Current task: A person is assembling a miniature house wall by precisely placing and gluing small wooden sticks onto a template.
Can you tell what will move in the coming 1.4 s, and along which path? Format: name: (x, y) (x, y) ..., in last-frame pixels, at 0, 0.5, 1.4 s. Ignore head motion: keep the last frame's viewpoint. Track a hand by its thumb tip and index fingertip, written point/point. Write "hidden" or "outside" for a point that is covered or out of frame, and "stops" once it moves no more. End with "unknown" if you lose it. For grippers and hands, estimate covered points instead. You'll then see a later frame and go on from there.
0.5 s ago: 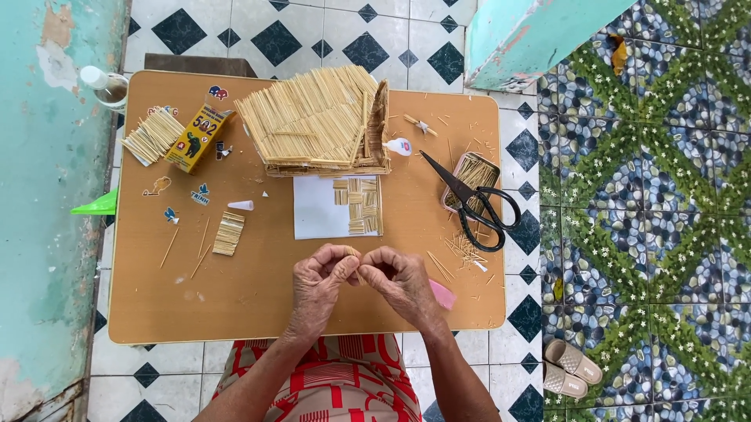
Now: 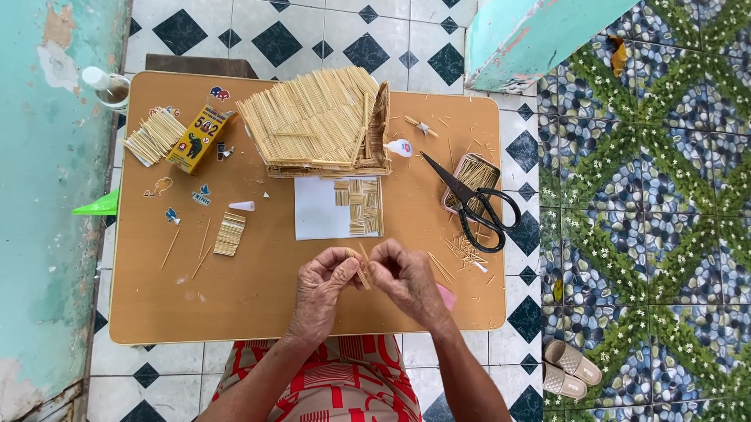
small bunch of wooden sticks: (361, 275) (354, 277) (319, 265)
single thin wooden stick: (364, 253) (307, 119) (304, 122)
left hand: (359, 257)/(362, 257) (350, 269)/(356, 265) (319, 271)/(323, 267)
right hand: (369, 266)/(369, 270) (333, 114)/(332, 101) (318, 277)/(331, 267)

